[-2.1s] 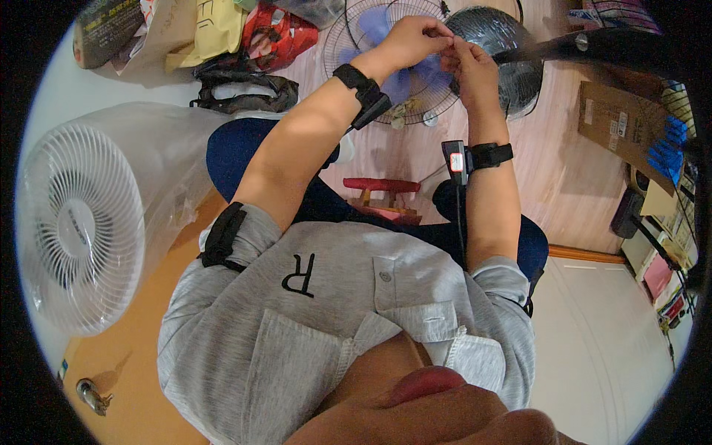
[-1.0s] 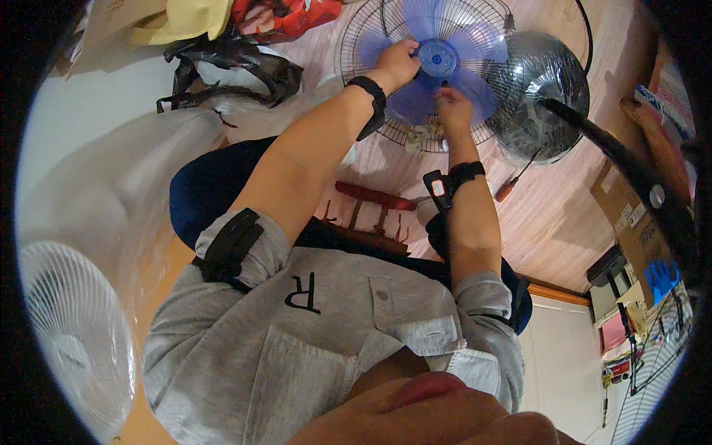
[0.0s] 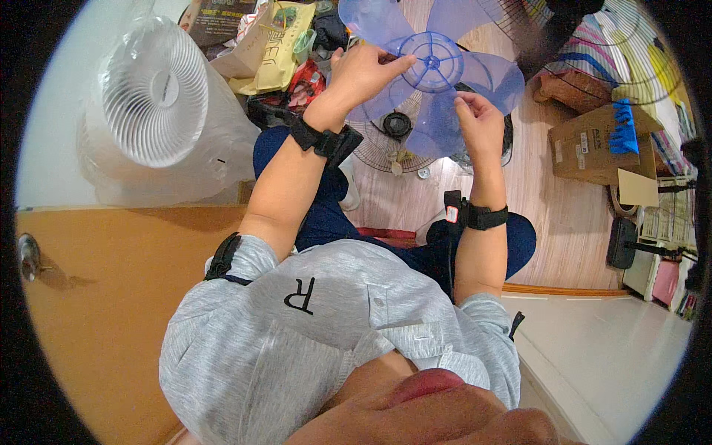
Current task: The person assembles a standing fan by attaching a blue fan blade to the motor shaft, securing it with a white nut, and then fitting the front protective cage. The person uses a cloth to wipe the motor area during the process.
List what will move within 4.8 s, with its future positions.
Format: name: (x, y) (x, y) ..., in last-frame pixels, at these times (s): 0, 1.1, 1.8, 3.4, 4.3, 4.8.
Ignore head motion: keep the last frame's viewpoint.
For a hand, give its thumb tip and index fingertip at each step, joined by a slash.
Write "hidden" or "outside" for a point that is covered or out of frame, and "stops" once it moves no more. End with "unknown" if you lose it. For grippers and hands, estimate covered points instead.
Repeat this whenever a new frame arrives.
blue fan blade: (431, 62) (496, 89) (525, 96) (621, 79) (626, 94) (612, 75)
black standing fan with rear cage: (553, 31) (553, 31) (553, 31) (564, 38) (560, 43) (583, 26)
left hand: (413, 63)/(388, 72) (465, 92)/(478, 71) (489, 84)/(498, 60) outside (559, 93)/(567, 94) (553, 92)/(559, 82)
right hand: (455, 98)/(455, 97) (507, 86)/(495, 62) (521, 101)/(541, 94) (631, 114)/(627, 114) (626, 124)/(622, 120) (608, 104)/(605, 93)

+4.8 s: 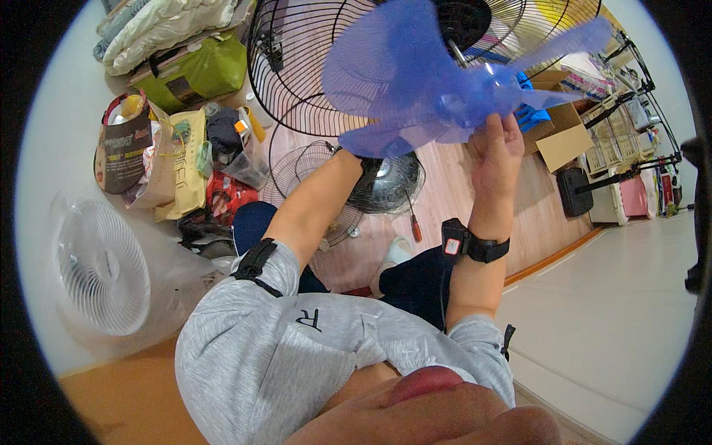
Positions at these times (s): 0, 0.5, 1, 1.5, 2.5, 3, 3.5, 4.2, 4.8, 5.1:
blue fan blade: (478, 93) (458, 78) (455, 113) (486, 126) (517, 174) (509, 182) (506, 178) (480, 175) (374, 182) (342, 192)
black standing fan with rear cage: (442, 39) (401, 116) stops
left hand: (438, 116)/(442, 100) (381, 171)/(390, 162) (347, 153)/(327, 129) (371, 120)/(391, 101) (447, 48)/(457, 60) (447, 34)/(444, 22) (406, 111)/(402, 111) (346, 146)/(365, 150) (312, 164)/(320, 162) (284, 179)/(297, 183)
right hand: (490, 115)/(485, 102) (463, 83)/(469, 70) (477, 95)/(474, 79) (500, 114)/(500, 97) (512, 147)/(510, 125) (508, 148)/(505, 135) (506, 151)/(502, 135) (507, 161)/(497, 142) (404, 177)/(406, 171) (360, 190)/(365, 191)

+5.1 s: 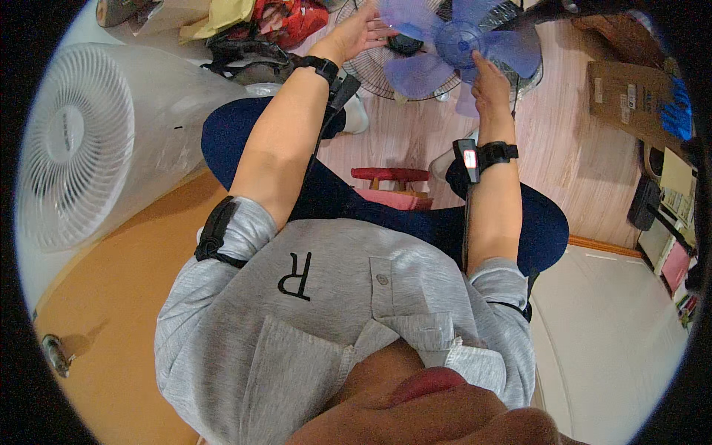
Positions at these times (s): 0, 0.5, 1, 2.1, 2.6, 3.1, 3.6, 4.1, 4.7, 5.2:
blue fan blade: (458, 43) (401, 28) (383, 34) outside stops
crumpled beige cloth: (400, 91) (400, 91) (405, 90) (562, 52) hidden hidden hidden (631, 22) hidden hidden
left hand: (376, 2)/(389, 14) (369, 30)/(377, 35) (357, 41)/(362, 48) (522, 6)/(532, 17) (637, 28)/(631, 14) unknown
right hand: (473, 52)/(474, 57) (436, 55)/(446, 53) (419, 87)/(423, 85) (568, 53)/(558, 50) (644, 62)/(654, 60) unknown

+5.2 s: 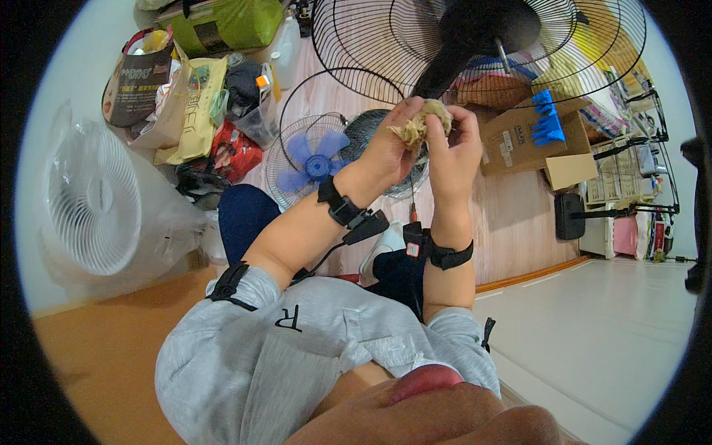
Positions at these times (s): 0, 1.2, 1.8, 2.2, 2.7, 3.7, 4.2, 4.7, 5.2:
crumpled beige cloth: (424, 123) (521, 48) (520, 59) (518, 70) (506, 38) (492, 75) (468, 76) (461, 67) (461, 71)
black standing fan with rear cage: (447, 67) (447, 67) (447, 67) (447, 67) (447, 67) (447, 67) (447, 67) (429, 59) (426, 63)
left hand: (408, 101)/(426, 104) (477, 29)/(490, 61) (468, 31)/(483, 58) (469, 30)/(479, 57) (482, 34)/(488, 57) (461, 24)/(464, 54) (448, 89)/(432, 66) outside outside
right hand: (428, 116)/(439, 110) (508, 39)/(517, 28) (507, 46)/(519, 46) (520, 41)/(514, 39) (503, 38)/(509, 30) (502, 56)/(493, 45) (490, 58)/(482, 50) (489, 43)/(480, 39) (484, 55)/(473, 45)

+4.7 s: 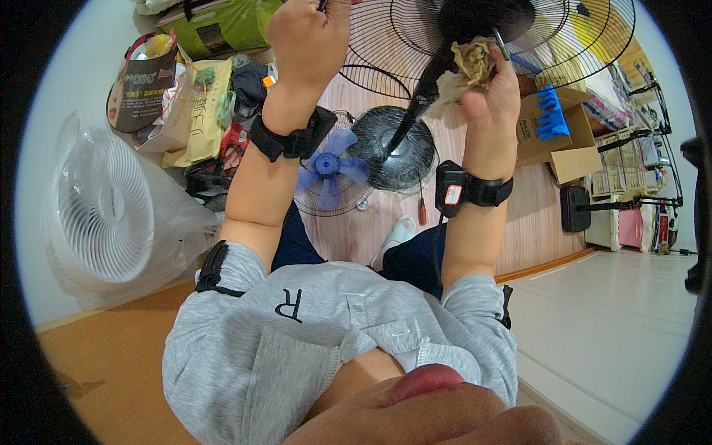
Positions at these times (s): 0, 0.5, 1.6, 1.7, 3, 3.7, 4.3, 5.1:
crumpled beige cloth: (468, 67) (468, 70) (468, 91) (501, 56) (514, 86) (464, 77) (518, 56) (475, 60)
black standing fan with rear cage: (441, 63) (440, 68) (449, 66) (450, 70) (450, 68) (444, 68) (461, 72) (464, 51)
left hand: outside outside outside outside outside/(370, 1) outside outside outside
right hand: (496, 43)/(486, 38) (490, 54)/(480, 44) (499, 75)/(492, 62) (491, 57)/(508, 46) (494, 74)/(524, 67) (476, 78)/(466, 59) (514, 59)/(523, 44) (487, 56)/(496, 56)

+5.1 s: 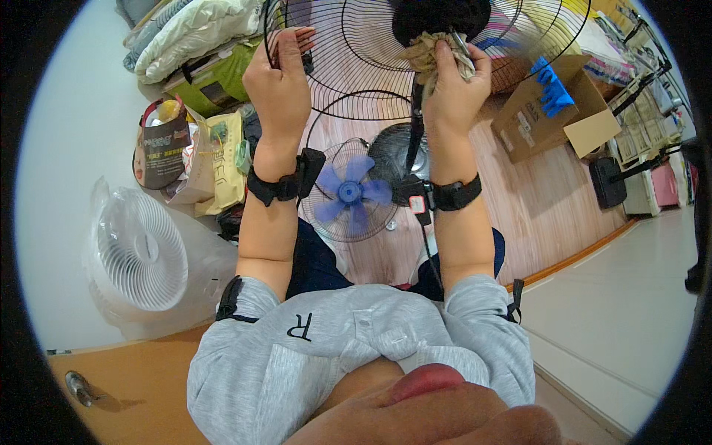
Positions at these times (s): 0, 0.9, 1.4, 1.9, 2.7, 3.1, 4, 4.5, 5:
blue fan blade: (349, 192) (349, 192) (349, 192) (349, 192) (349, 192) (349, 192) (350, 191) (361, 199) (422, 206)
crumpled beige cloth: (436, 56) (458, 73) (461, 72) (467, 74) (417, 186) (400, 234) (388, 249) stops
black standing fan with rear cage: (421, 50) (426, 76) (428, 75) (435, 105) stops
left hand: (289, 29)/(304, 32) (292, 29)/(307, 29) (304, 27)/(315, 26) (307, 46)/(298, 31) (317, 138)/(321, 133) (352, 226)/(354, 226) (350, 222)/(351, 226) (373, 225)/(374, 227) (406, 229)/(399, 223)
right hand: (444, 47)/(456, 44) (456, 44)/(463, 50) (464, 39)/(465, 51) (467, 41)/(473, 49) (423, 164)/(419, 165) (402, 218)/(395, 221) (382, 220)/(384, 216) (382, 202)/(397, 178) (415, 212)/(442, 173)

